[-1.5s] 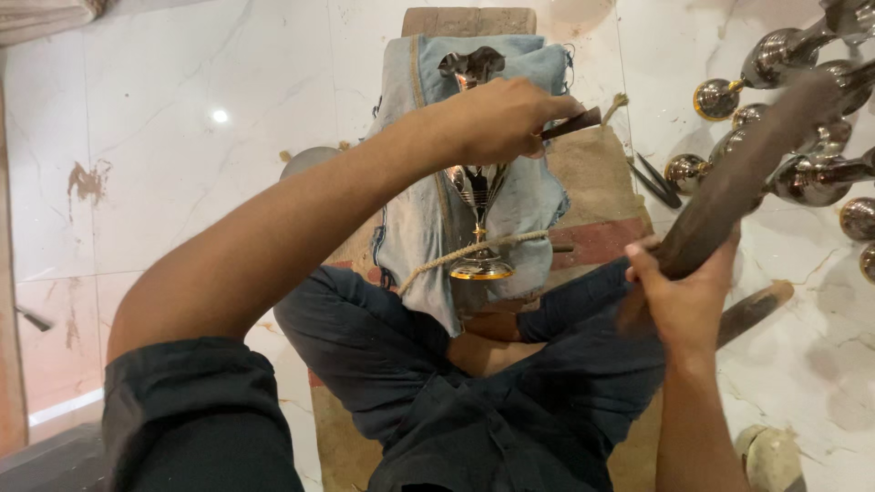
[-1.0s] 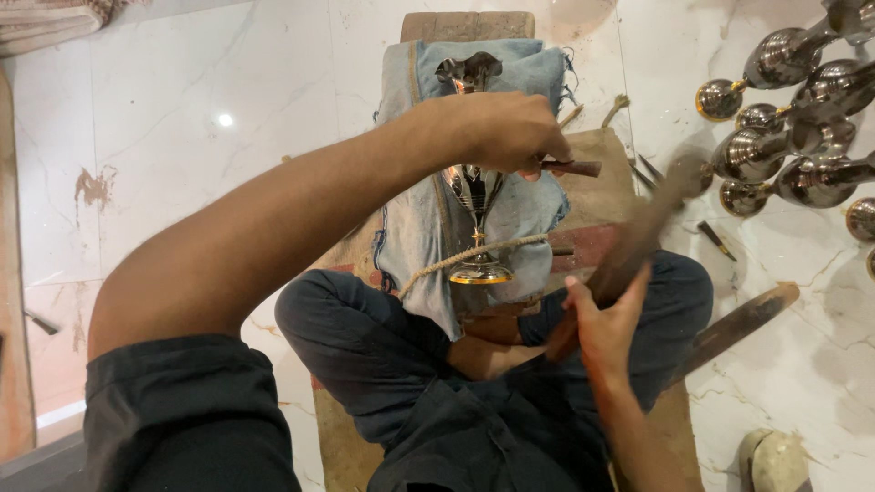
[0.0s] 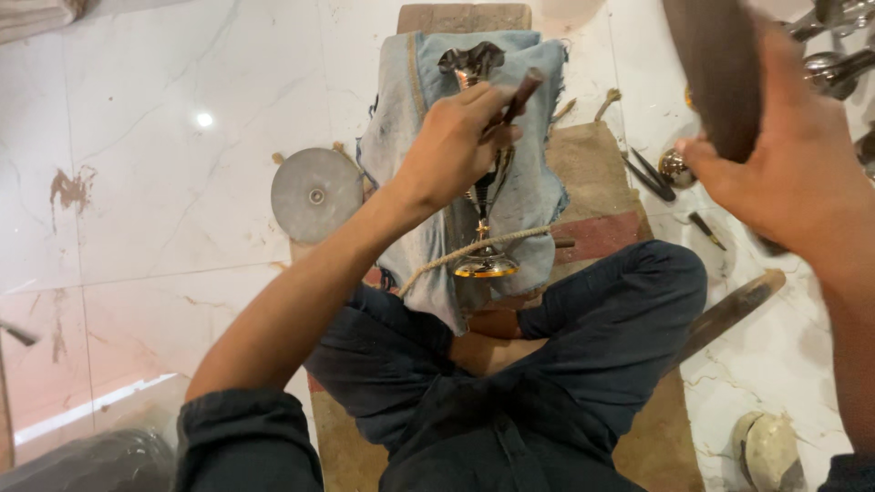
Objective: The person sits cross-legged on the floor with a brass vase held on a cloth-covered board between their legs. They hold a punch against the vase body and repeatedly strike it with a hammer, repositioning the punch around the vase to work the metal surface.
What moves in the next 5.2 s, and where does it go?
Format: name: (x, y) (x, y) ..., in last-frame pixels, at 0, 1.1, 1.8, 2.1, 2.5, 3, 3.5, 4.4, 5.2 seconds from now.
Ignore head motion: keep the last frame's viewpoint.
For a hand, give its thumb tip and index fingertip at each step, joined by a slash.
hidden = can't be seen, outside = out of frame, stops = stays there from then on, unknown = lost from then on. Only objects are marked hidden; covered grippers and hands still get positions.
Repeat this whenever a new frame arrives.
small metal punch: (513, 109) (557, 136) (540, 136) (509, 119) (463, 150) (525, 123) (546, 140) (510, 143) (451, 194)
long dark wooden hammer stick: (725, 96) (733, 161) (722, 165) (677, 146) (589, 140) (624, 208) (680, 190) (718, 131) (595, 172)
left hand: (518, 131)/(514, 105) (538, 156)/(566, 127) (527, 157)/(551, 131) (511, 144)/(518, 104) (494, 149)/(480, 134) (524, 146)/(542, 95) (527, 165)/(563, 128) (509, 165)/(529, 122) (471, 173)/(465, 165)
right hand: (681, 134)/outside (627, 227)/(685, 177) (634, 228)/(689, 171) (673, 191)/(684, 96) (671, 172)/(594, 94) (615, 234)/(612, 152) (628, 222)/(689, 166) (663, 205)/(730, 126) (606, 199)/(521, 126)

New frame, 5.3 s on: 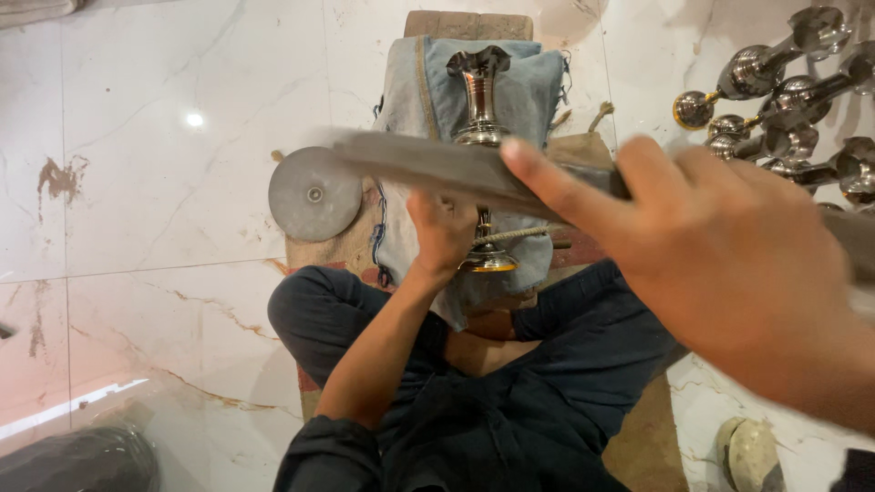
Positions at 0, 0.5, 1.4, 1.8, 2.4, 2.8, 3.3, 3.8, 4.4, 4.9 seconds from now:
small metal punch: (448, 201) (517, 133) (549, 175) (528, 151) (488, 156) (453, 158) (500, 155) (397, 159) (448, 158) (450, 168)
long dark wooden hammer stick: (574, 189) (633, 190) (687, 249) (693, 235) (655, 145) (632, 158) (668, 163) (640, 252) (665, 208) (621, 123)
left hand: (463, 184)/(457, 166) (520, 156)/(535, 107) (530, 190)/(569, 160) (523, 172)/(553, 118) (500, 172)/(499, 136) (491, 160)/(471, 130) (510, 172)/(512, 139) (437, 153)/(406, 130) (480, 165)/(452, 129) (478, 168)/(456, 155)
right hand: (582, 229)/(521, 144) (632, 222)/(633, 155) (611, 278)/(655, 252) (621, 274)/(705, 236) (659, 200)/(656, 108) (684, 197)/(645, 118) (673, 226)/(671, 155) (576, 293)/(620, 251) (594, 264)/(667, 200) (615, 190)/(599, 108)

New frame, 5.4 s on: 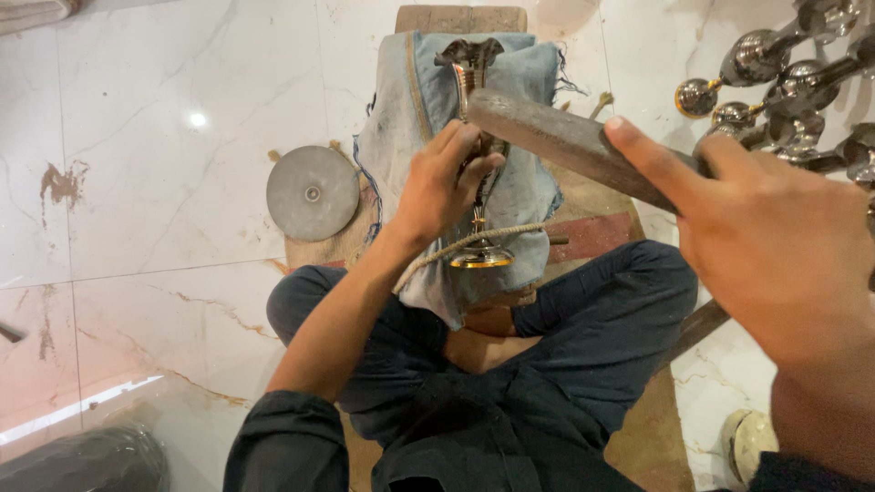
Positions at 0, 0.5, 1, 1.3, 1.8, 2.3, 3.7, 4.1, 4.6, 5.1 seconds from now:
small metal punch: (476, 145) (524, 147) (547, 143) (542, 169) (532, 175) (510, 157) (482, 129) (519, 155) (533, 156) (536, 149)
long dark wooden hammer stick: (629, 164) (664, 220) (617, 243) (574, 237) (638, 234) (652, 211) (634, 126) (614, 203) (561, 226) (642, 200)
left hand: (497, 157)/(487, 129) (516, 174)/(547, 136) (530, 176)/(573, 136) (519, 187)/(565, 162) (514, 193)/(554, 168) (506, 178)/(524, 152) (498, 149)/(491, 120) (510, 172)/(548, 136) (517, 170)/(553, 149) (524, 174)/(558, 134)
right hand: (673, 189)/(614, 120) (627, 238)/(660, 181) (574, 277)/(637, 227) (558, 258)/(605, 208) (588, 258)/(636, 232) (627, 234)/(658, 170) (672, 164)/(621, 95) (613, 224)/(671, 170) (562, 257)/(582, 206) (629, 224)/(686, 189)

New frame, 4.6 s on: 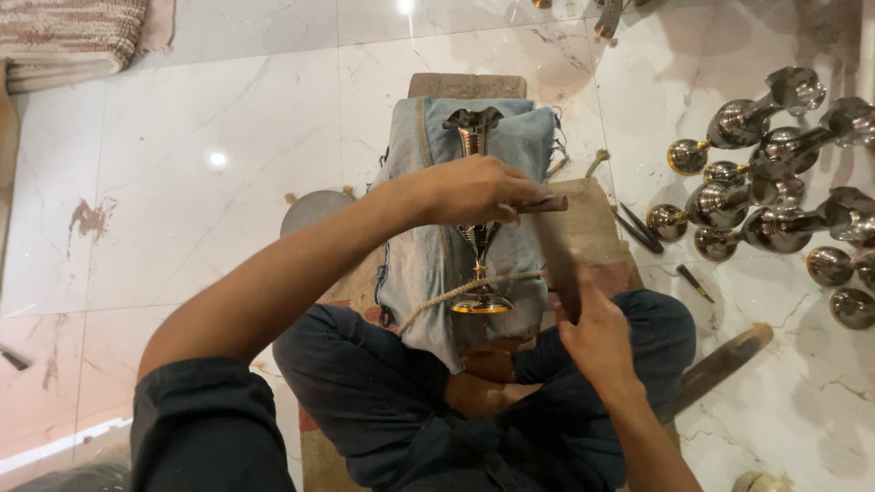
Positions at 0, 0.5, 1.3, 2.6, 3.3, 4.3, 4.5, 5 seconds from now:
small metal punch: (533, 206) (536, 201) (464, 180) (527, 184) (532, 182) (472, 165) (497, 164) (501, 162)
long dark wooden hammer stick: (562, 273) (638, 252) (660, 239) (723, 170) (656, 201) (582, 119) (623, 146) (621, 240)
left hand: (518, 219)/(553, 201) (525, 224)/(557, 188) (495, 186)/(472, 158) (525, 203)/(554, 165) (522, 206)/(543, 177) (499, 179)/(484, 153) (510, 181)/(508, 150) (507, 190)/(519, 147)
right hand: (563, 304)/(582, 254) (627, 274)/(680, 243) (649, 254)/(614, 169) (649, 243)/(681, 184) (648, 237)/(683, 173) (645, 122)/(551, 68) (685, 171)/(600, 94) (611, 263)/(623, 191)

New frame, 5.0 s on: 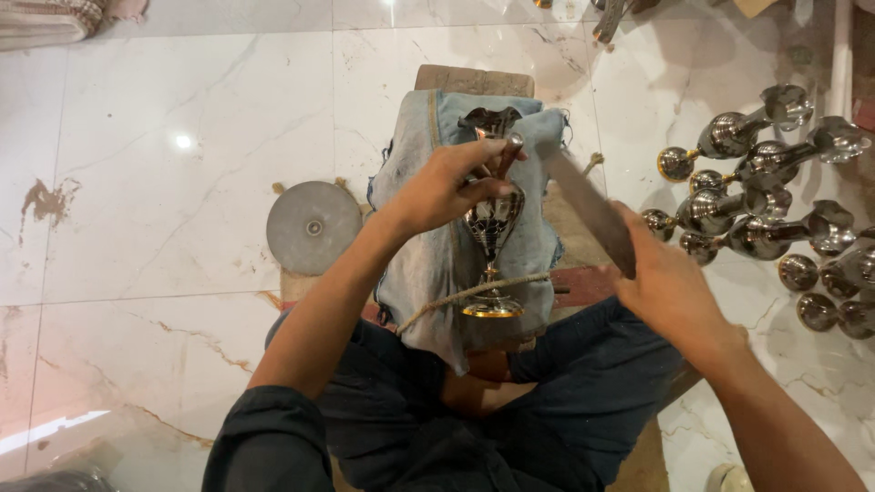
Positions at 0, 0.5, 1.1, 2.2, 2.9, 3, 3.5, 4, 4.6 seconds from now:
small metal punch: (505, 161) (464, 172) (306, 231) (317, 229) (492, 152) (494, 150) (515, 162) (536, 177) (525, 163)
long dark wooden hammer stick: (618, 243) (649, 192) (559, 397) (534, 409) (734, 231) (757, 198) (658, 158) (648, 227) (630, 228)
left hand: (510, 189)/(524, 146) (479, 175)/(476, 152) (323, 219)/(301, 210) (337, 217)/(316, 206) (508, 179)/(504, 129) (508, 178)/(503, 130) (517, 188)/(526, 151) (522, 204)/(553, 169) (522, 190)/(542, 142)
right hand: (606, 265)/(621, 195) (653, 222)/(624, 140) (530, 357)/(543, 326) (509, 309)/(517, 289) (628, 304)/(732, 256) (656, 254)/(743, 193) (647, 200)/(669, 112) (646, 263)/(664, 197) (627, 253)/(634, 192)

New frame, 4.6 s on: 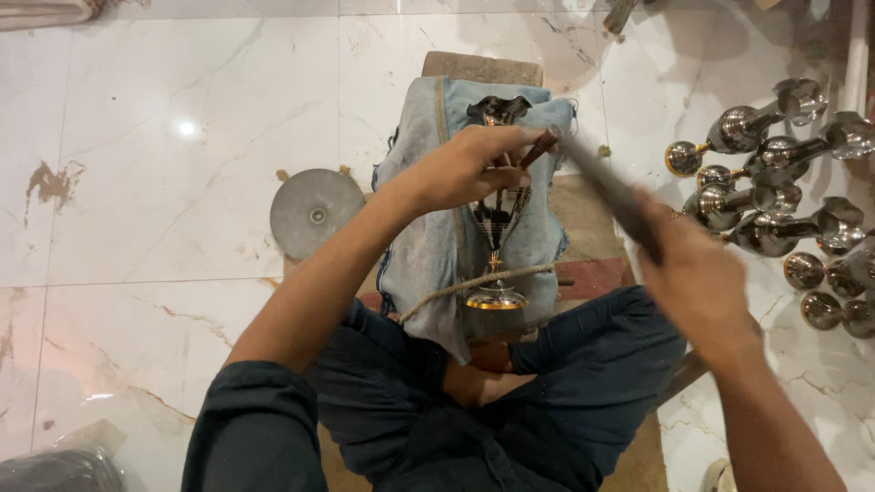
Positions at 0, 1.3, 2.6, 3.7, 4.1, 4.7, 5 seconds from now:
small metal punch: (532, 154) (492, 140) (485, 155) (507, 150) (510, 156) (478, 168) (472, 158)
long dark wooden hammer stick: (636, 221) (711, 54) (646, 125) (600, 253) (689, 152) (637, 148) (633, 113)
left hand: (528, 182)/(550, 133) (509, 162)/(501, 116) (502, 171)/(489, 137) (518, 174)/(520, 121) (514, 178)/(525, 140) (501, 183)/(487, 165) (498, 170)/(481, 139)
right hand: (631, 247)/(640, 185) (656, 93)/(703, 10) (645, 151)/(604, 78) (586, 294)/(612, 233) (652, 195)/(696, 128) (656, 163)/(572, 94) (629, 164)/(634, 77)

